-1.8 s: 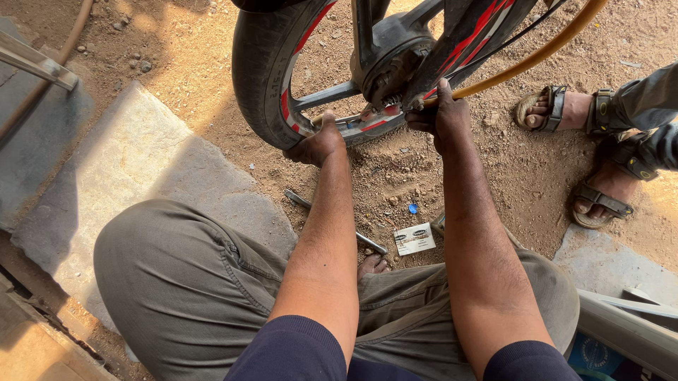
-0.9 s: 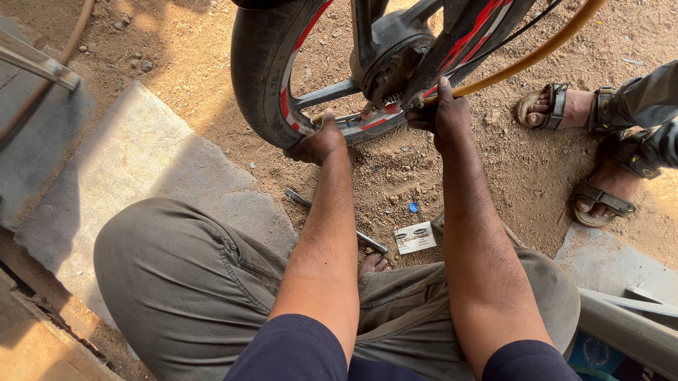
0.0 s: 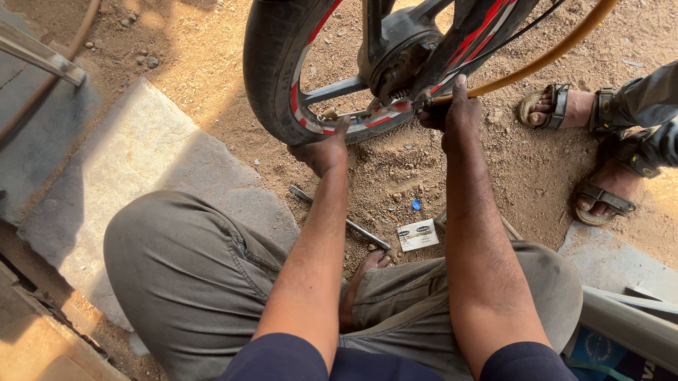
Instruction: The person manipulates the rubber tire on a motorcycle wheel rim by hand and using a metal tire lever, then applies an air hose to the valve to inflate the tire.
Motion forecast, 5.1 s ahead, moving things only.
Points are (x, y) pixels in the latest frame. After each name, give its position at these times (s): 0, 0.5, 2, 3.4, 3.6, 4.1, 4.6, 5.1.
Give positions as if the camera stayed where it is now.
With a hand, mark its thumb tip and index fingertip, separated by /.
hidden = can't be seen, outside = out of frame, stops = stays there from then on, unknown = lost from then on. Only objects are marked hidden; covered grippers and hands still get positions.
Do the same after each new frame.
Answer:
yellow air hose: (553, 55) (514, 75) (516, 84) stops
round tire pressure gauge: hidden hidden hidden (346, 128) (352, 128) (354, 129) (354, 130) (351, 151)
left hand: (343, 122)/(290, 142) (340, 119)/(337, 118) (322, 102)/(320, 105) (331, 100)/(296, 133) (326, 100)/(291, 138) (322, 102)/(290, 137) (324, 104)/(292, 137) (339, 132)/(339, 143)
right hand: (463, 77)/(445, 96) (468, 109)/(472, 114) outside (351, 143)/(348, 117) (351, 143)/(356, 109) (349, 145)/(376, 99) (348, 146)/(372, 102) (346, 170)/(353, 138)

